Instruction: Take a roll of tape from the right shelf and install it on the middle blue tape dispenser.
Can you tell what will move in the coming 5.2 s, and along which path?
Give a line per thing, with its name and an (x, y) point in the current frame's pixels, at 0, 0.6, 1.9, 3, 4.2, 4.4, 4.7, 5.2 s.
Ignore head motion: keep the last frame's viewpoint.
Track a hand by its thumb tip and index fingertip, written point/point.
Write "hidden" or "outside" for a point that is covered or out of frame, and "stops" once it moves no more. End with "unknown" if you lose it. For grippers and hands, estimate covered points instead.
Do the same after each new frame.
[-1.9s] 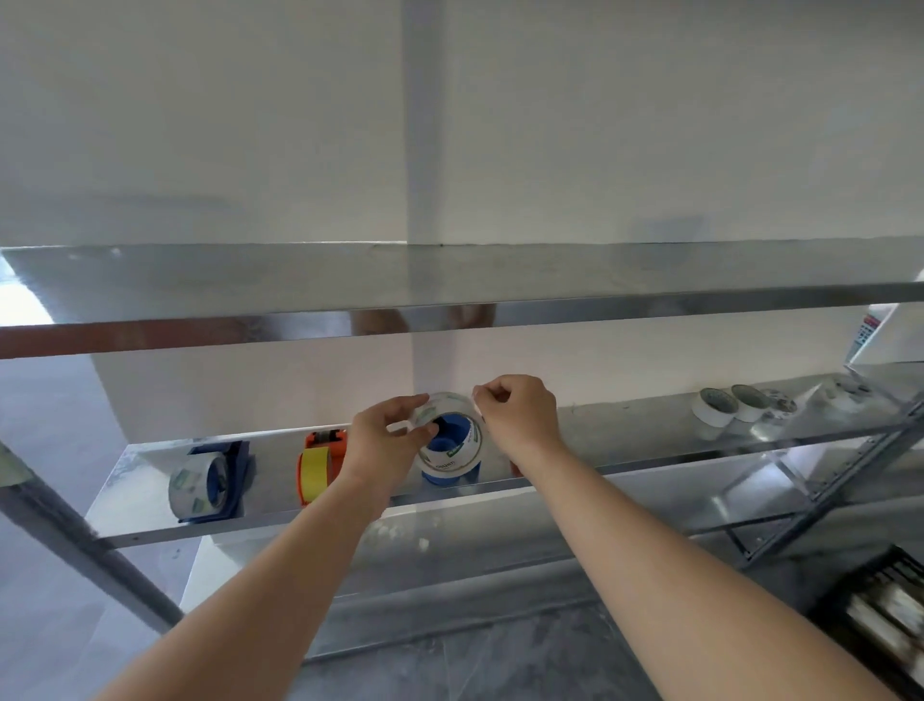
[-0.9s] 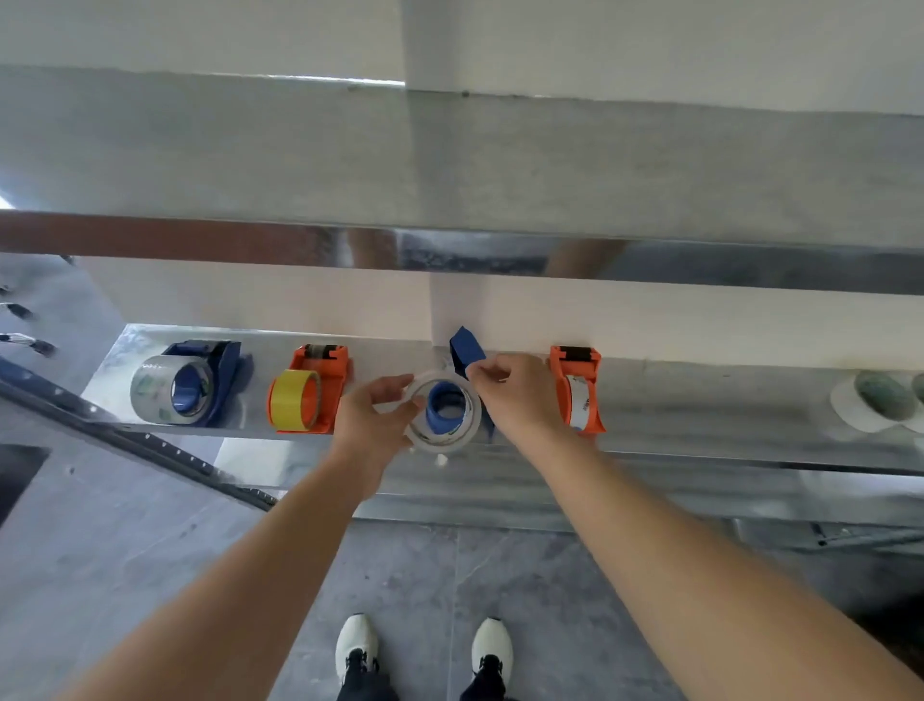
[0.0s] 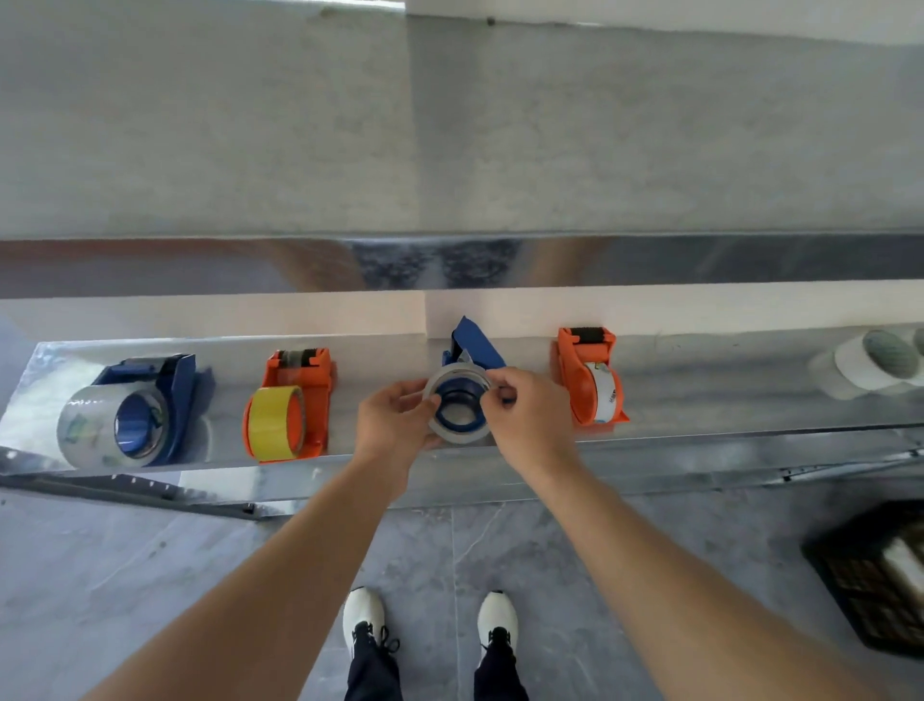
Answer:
clear tape roll with green print: (461, 403) (460, 406) (458, 411) (443, 422) stops
blue tape dispenser: (468, 367) (468, 367) (473, 379) (449, 388) stops
left hand: (437, 399)/(434, 390) (435, 400)/(435, 394) (443, 380)/(438, 392) (447, 392)/(451, 402) (445, 432)/(446, 411) (444, 431)/(444, 411) (443, 430)/(444, 409) (445, 445)/(450, 406)
right hand: (491, 386)/(488, 368) (476, 399)/(471, 385) (494, 413)/(494, 391) (464, 374)/(458, 360) (460, 370)/(467, 360) (463, 369)/(466, 362) (468, 368)/(466, 366) (460, 340)/(463, 343)

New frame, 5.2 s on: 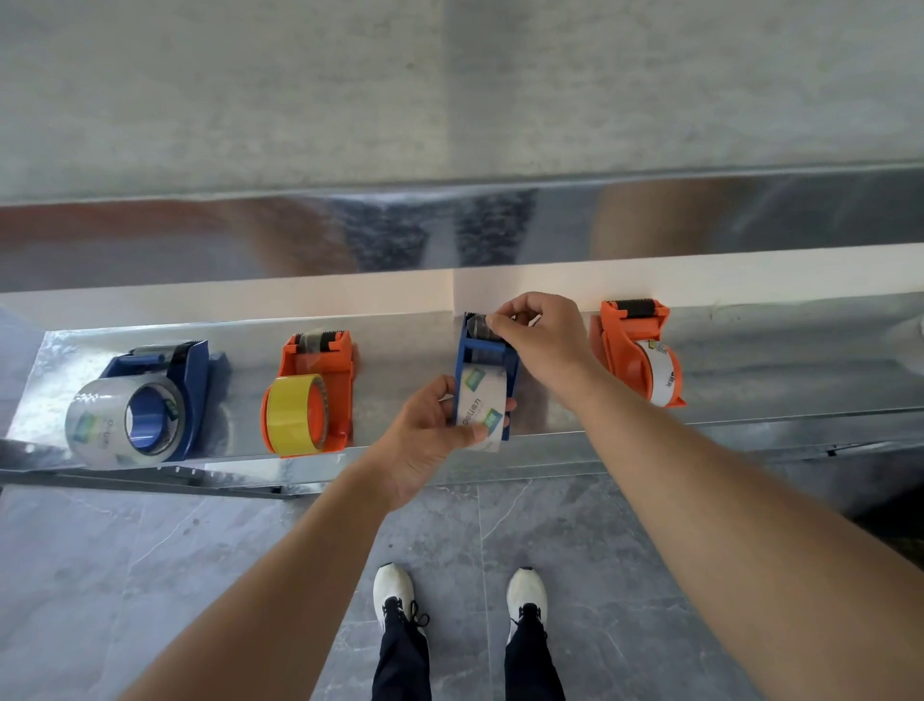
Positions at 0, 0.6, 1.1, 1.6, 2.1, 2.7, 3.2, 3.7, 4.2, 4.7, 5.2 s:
clear tape roll with green print: (481, 406) (484, 404) (485, 405) (490, 412) (482, 417) (474, 419) (469, 419) (474, 422) (492, 420) stops
blue tape dispenser: (487, 370) (482, 365) (483, 364) (490, 367) (491, 374) (491, 377) (483, 377) (488, 386) (489, 394) stops
left hand: (482, 437)/(485, 393) (480, 391)/(497, 385) (484, 383)/(500, 385) (497, 425)/(499, 389) (490, 416)/(498, 399) (482, 436)/(489, 399) (472, 434)/(482, 398) (466, 395)/(482, 390) (500, 377)/(504, 394) (499, 371)/(500, 393) (502, 375)/(497, 391)
right hand: (495, 318)/(498, 322) (491, 282)/(495, 290) (488, 269)/(494, 278) (498, 249)/(502, 259) (502, 252)/(504, 262) (502, 333)/(518, 337) (496, 343)/(509, 345) (502, 336)/(500, 357) (522, 334)/(541, 339) (521, 338)/(517, 367) (506, 353)/(500, 376)

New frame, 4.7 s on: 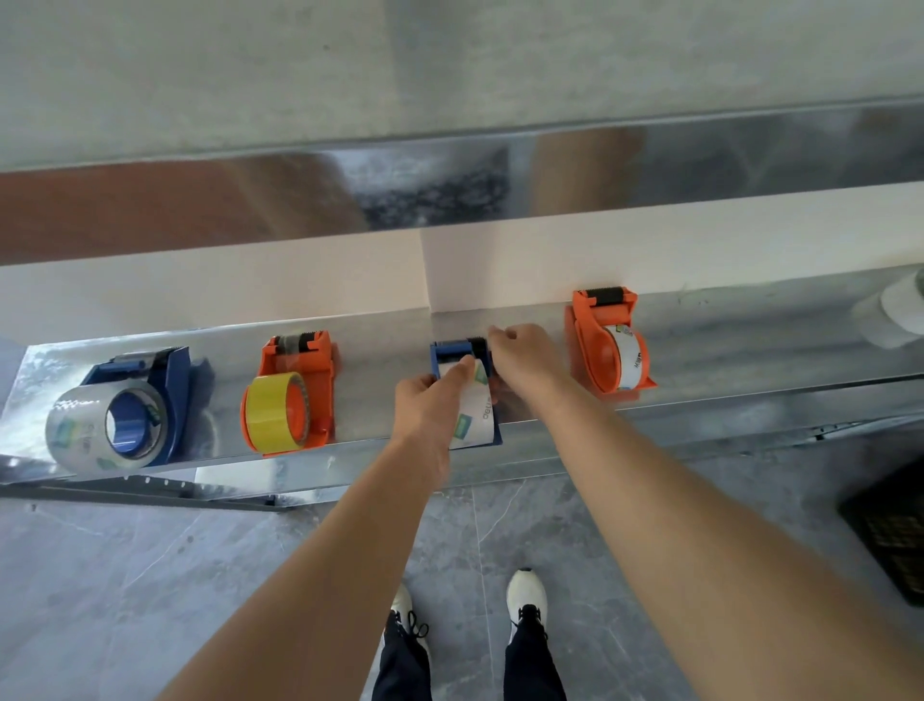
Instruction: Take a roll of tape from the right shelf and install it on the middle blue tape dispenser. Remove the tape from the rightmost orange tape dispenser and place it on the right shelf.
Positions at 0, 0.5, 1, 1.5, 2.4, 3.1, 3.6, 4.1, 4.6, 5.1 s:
clear tape roll with green print: (469, 403) (469, 406) (466, 387) (467, 383) (460, 388) (465, 378) stops
blue tape dispenser: (465, 383) (462, 384) (459, 364) stops
left hand: (471, 360)/(475, 382) (473, 362)/(472, 380) (471, 338)/(457, 360) (468, 326)/(461, 369) (427, 322)/(440, 368) (433, 336)/(473, 363) (431, 331)/(464, 367) (434, 294)/(443, 314) (539, 255)/(527, 271) (622, 284)/(608, 292)
right hand: (493, 328)/(491, 356) (479, 343)/(475, 366) (475, 321)/(474, 350) (486, 310)/(475, 341) (506, 323)/(500, 329) (485, 329)/(467, 361) (492, 329)/(476, 352) (531, 301)/(519, 302) (630, 248)/(603, 254) (716, 268)/(674, 279)

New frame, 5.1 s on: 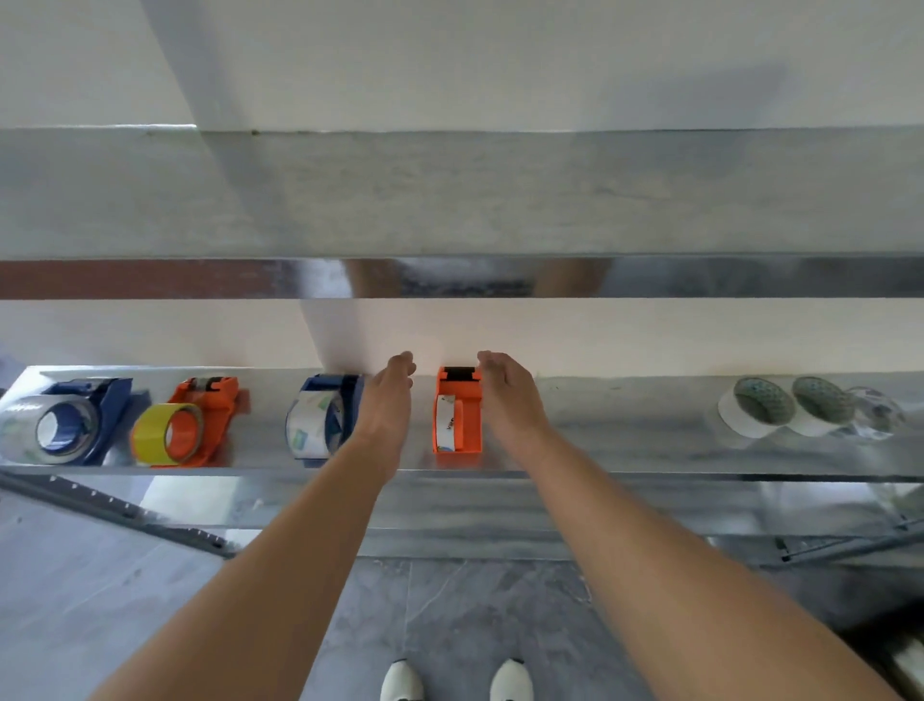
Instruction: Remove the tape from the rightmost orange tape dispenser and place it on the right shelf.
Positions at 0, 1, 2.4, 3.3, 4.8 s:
left hand: (406, 357)/(418, 365) (463, 408)/(440, 390) (422, 427)/(434, 439) (423, 427)/(426, 421) (417, 424)/(423, 418)
right hand: (489, 353)/(472, 360) (483, 406)/(481, 404) (465, 404)/(471, 411) (471, 423)/(467, 408) (466, 432)/(456, 442)

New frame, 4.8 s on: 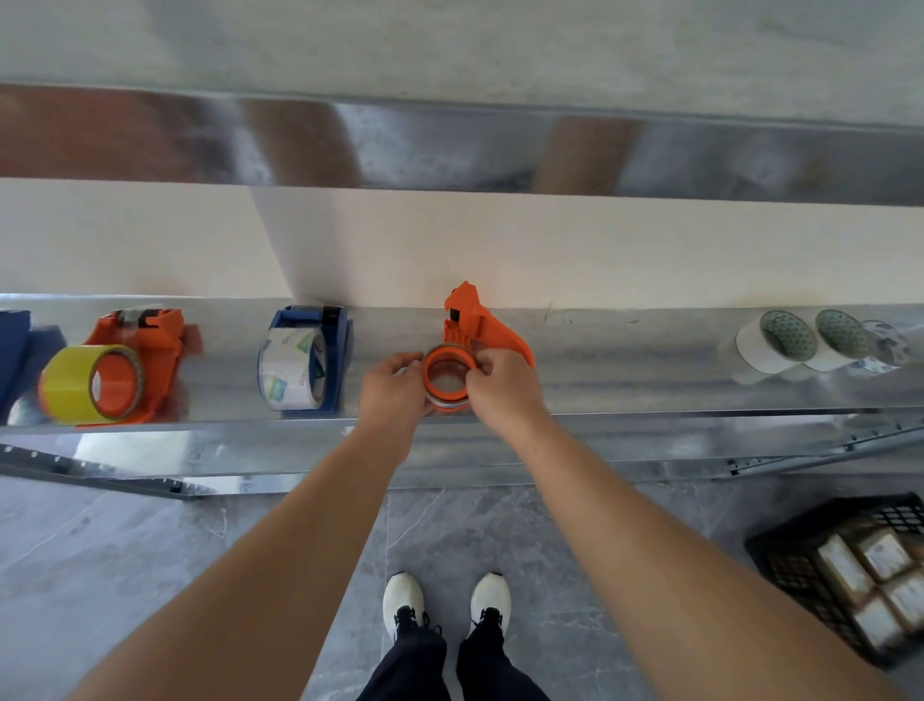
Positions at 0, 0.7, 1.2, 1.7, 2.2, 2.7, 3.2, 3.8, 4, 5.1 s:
thin, nearly empty tape roll: (449, 380) (516, 310) (774, 312) outside outside outside outside outside outside outside
left hand: (418, 365)/(423, 358) (481, 289)/(509, 293) (781, 281)/(794, 270) outside outside outside outside outside outside outside
right hand: (479, 375)/(469, 387) (568, 318)/(567, 290) (881, 338)/(861, 292) outside outside outside outside outside outside outside

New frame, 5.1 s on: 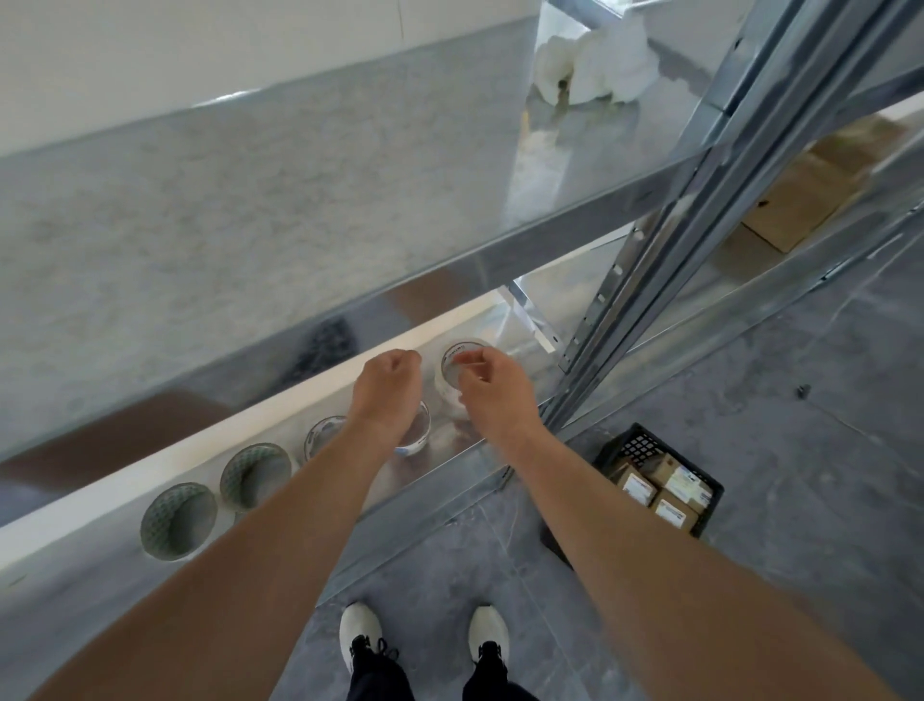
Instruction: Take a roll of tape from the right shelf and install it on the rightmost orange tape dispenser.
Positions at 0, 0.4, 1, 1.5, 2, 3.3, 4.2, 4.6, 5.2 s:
whitish tape roll: (462, 371) (462, 371) (470, 371) (459, 375) (380, 448) outside hidden outside outside
left hand: (411, 359)/(425, 370) (440, 344)/(454, 358) (444, 363)/(463, 362) (420, 370)/(427, 364) (294, 473)/(321, 458) unknown
right hand: (462, 369)/(452, 361) (490, 357)/(494, 336) (486, 365)/(509, 347) (487, 378)/(490, 366) (413, 467)/(431, 451) unknown

